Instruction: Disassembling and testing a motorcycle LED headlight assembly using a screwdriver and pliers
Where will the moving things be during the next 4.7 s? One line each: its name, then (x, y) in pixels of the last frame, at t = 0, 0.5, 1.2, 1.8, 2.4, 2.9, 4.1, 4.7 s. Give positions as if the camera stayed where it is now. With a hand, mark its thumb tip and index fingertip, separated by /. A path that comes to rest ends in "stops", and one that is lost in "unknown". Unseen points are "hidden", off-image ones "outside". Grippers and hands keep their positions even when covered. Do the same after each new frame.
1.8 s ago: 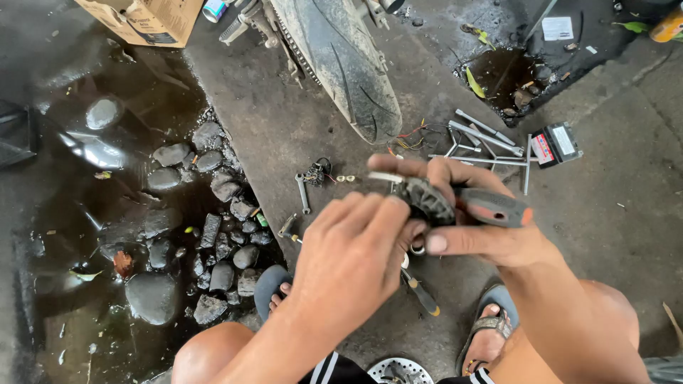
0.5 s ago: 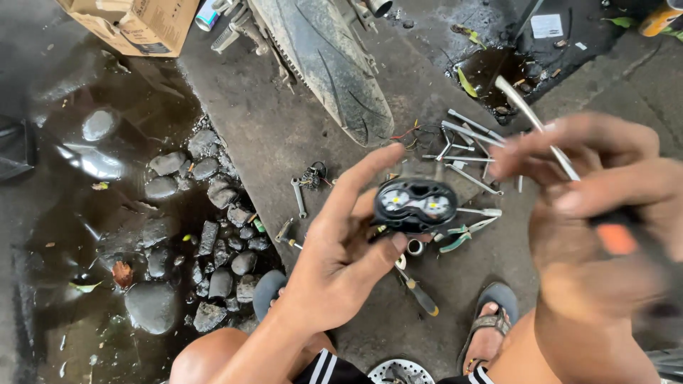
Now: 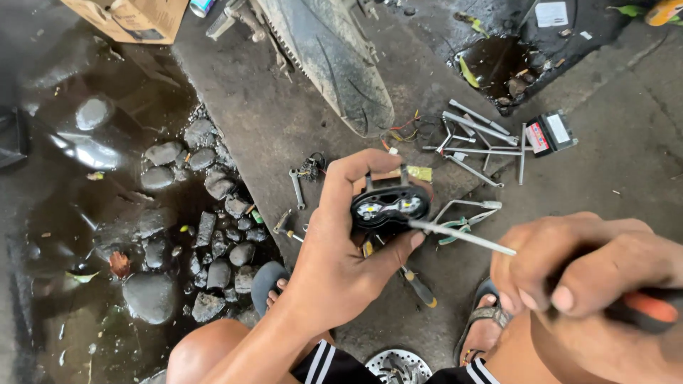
black twin-LED headlight: (390, 208) (378, 194) (381, 198) (356, 191) (368, 195) (375, 195) (365, 213) (363, 210)
gray and orange screwdriver: (598, 288) (549, 287) (526, 294) (464, 277) (482, 281) (509, 268) (514, 328) (515, 326)
left hand: (419, 233)/(394, 165) (407, 219)/(368, 122) (402, 215)/(390, 143) (341, 148)/(371, 173) (345, 162)/(336, 208) (360, 173)/(343, 213) (336, 178)/(372, 198) (333, 180)/(368, 200)
right hand: (593, 309)/(573, 312) (533, 311)/(554, 298) (497, 298)/(482, 295) (429, 280)/(418, 281) (444, 275)/(441, 291) (475, 263)/(467, 284) (467, 315)/(467, 342) (476, 343)/(465, 338)

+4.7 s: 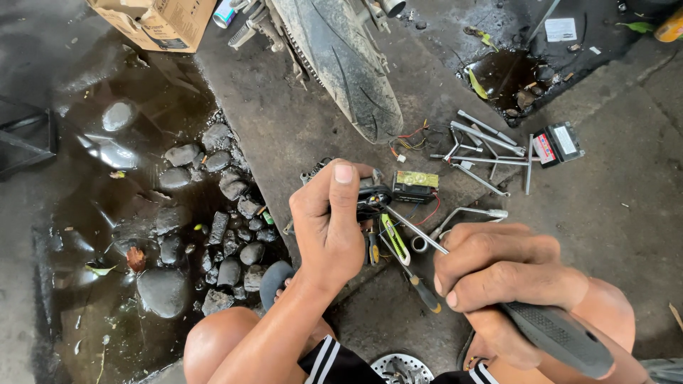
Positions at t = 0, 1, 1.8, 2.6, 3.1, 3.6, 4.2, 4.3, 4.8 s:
black twin-LED headlight: (369, 199) (333, 163) (360, 164) (373, 177) stops
gray and orange screwdriver: (499, 297) (417, 200) (417, 204) (419, 224) (434, 200) (432, 194) stops
thin red wire: (430, 210) (430, 210) (430, 210) (430, 210) (416, 196) (408, 188) stops
left hand: (343, 170)/(374, 192) (304, 143)/(329, 133) (380, 176)/(351, 150) (392, 197)/(358, 165) (391, 193)/(356, 166) (392, 194)/(358, 167) (368, 177)/(376, 178) (395, 193)/(360, 166) (392, 193)/(359, 166)
right hand: (464, 309)/(457, 309) (377, 205)/(415, 217) (413, 211)/(420, 216) (425, 235)/(419, 218) (423, 208)/(422, 206) (423, 196)/(419, 196) (418, 189)/(426, 201) (425, 195)/(423, 199) (420, 200)/(421, 203)

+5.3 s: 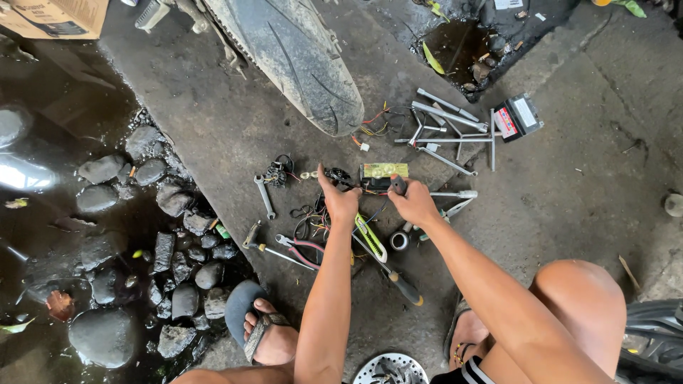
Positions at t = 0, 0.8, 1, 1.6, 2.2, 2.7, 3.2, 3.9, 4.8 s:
black twin-LED headlight: (337, 178) (338, 176) (339, 177) (339, 176) (352, 167) (450, 217) (533, 287) (492, 286) (504, 305)
gray and orange screwdriver: (398, 186) (396, 187) (397, 188) (396, 187) (420, 166) outside outside outside outside
thin red wire: (377, 192) (374, 191) (375, 191) (374, 190) (410, 207) (410, 207) hidden hidden hidden
left hand: (358, 192)/(318, 166) (356, 175)/(330, 178) (364, 184)/(331, 173) (365, 189)/(334, 177) (368, 197)/(338, 138) (456, 263)/(460, 150) (586, 317)/(569, 234) (549, 293)/(532, 231) (555, 309)/(551, 252)
right hand: (389, 199)/(390, 199) (390, 195)/(396, 207) (385, 197)/(394, 207) (388, 194)/(389, 198) (399, 163)/(410, 161) (667, 277)/(600, 248) outside outside/(673, 360) outside

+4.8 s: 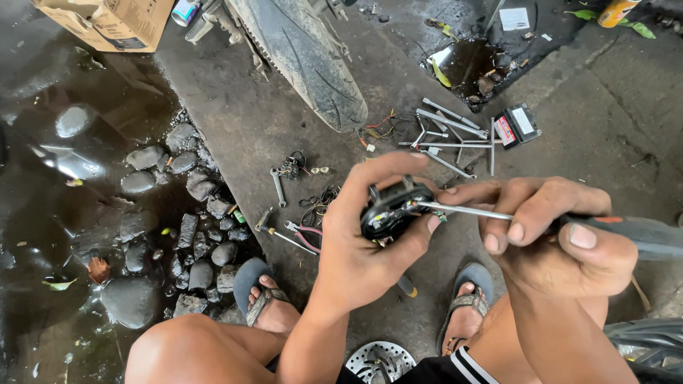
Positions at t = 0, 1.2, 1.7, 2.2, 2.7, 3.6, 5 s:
black twin-LED headlight: (395, 209) (386, 188) (386, 182) (381, 186) (384, 184) (382, 183) (335, 129)
gray and orange screwdriver: (566, 224) (522, 227) (508, 228) (509, 207) (527, 227) (508, 229) (515, 163)
left hand: (435, 217)/(418, 166) (416, 197)/(398, 169) (413, 193)/(395, 166) (406, 192)/(396, 166) (422, 202)/(398, 168) (412, 192)/(373, 181) (360, 135)/(348, 106)
right hand: (571, 244)/(521, 242) (481, 217)/(461, 229) (471, 219)/(461, 234) (471, 201)/(468, 223) (486, 223)/(478, 241) (465, 221)/(456, 240) (469, 169)/(450, 190)

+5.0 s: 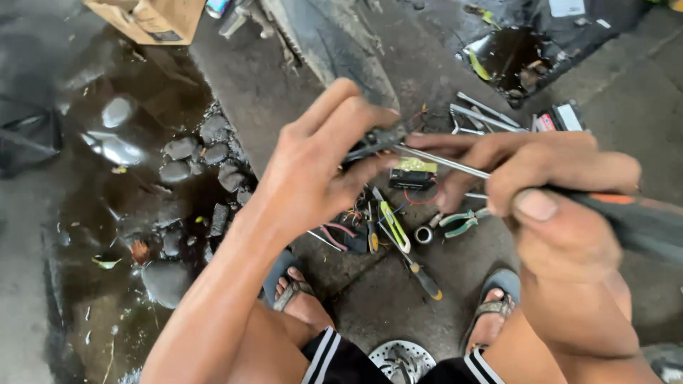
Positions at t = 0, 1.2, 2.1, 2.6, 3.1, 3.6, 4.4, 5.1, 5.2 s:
black twin-LED headlight: (374, 144) (409, 181) (362, 191) (367, 208) (371, 208) (362, 187) (371, 191) (368, 189) (363, 199)
gray and orange screwdriver: (576, 198) (499, 190) (550, 290) (543, 316) (515, 312) (490, 286) (515, 275) (504, 258) (528, 270)
left hand: (399, 150)/(389, 122) (384, 163)/(386, 164) (344, 141)/(367, 150) (342, 145)/(377, 166) (352, 146)/(379, 170) (317, 127)/(351, 149) (333, 132)/(359, 155) (327, 132)/(354, 154) (326, 144)/(359, 162)
right hand: (522, 203)/(496, 217) (416, 241)/(476, 187) (552, 331)/(490, 287) (494, 313)/(481, 314) (473, 316)/(471, 306) (469, 275)/(451, 273) (475, 270)/(473, 274) (481, 264)/(470, 265) (491, 272)/(483, 277)

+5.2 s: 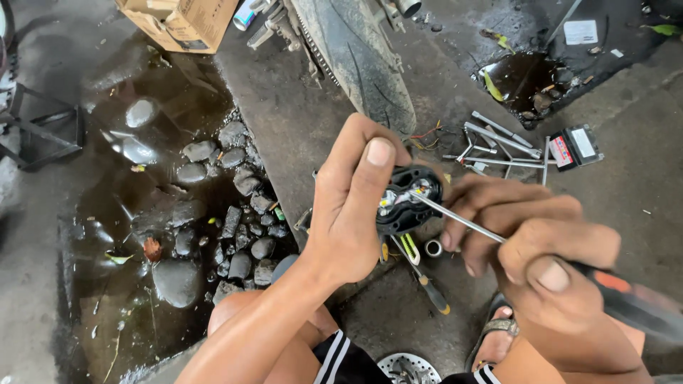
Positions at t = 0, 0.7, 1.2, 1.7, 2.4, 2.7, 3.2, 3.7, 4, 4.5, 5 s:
black twin-LED headlight: (404, 198) (409, 203) (410, 202) (415, 203) (404, 208) (391, 202) (417, 191) (397, 198) (388, 185) (393, 173) (392, 175)
gray and orange screwdriver: (566, 269) (560, 300) (560, 264) (572, 240) (571, 275) (564, 293) (571, 272) (550, 201) (560, 231) (536, 229) (449, 216)
left hand: (378, 145)/(400, 165) (399, 163)/(411, 167) (403, 167)/(434, 172) (420, 187)/(448, 181) (416, 207)/(454, 186) (372, 205)/(416, 182) (422, 188)/(432, 187) (402, 154)/(424, 174) (391, 141)/(426, 166) (380, 125)/(415, 145) (378, 127)/(414, 151)
right hand: (535, 267)/(516, 278) (511, 289)/(500, 302) (506, 242)/(505, 279) (512, 218)/(531, 268) (517, 253)/(504, 299) (502, 286)/(474, 289) (494, 261)/(477, 248) (508, 192)/(516, 234) (599, 225)/(518, 263) (485, 180)/(465, 157) (413, 182)/(419, 166)

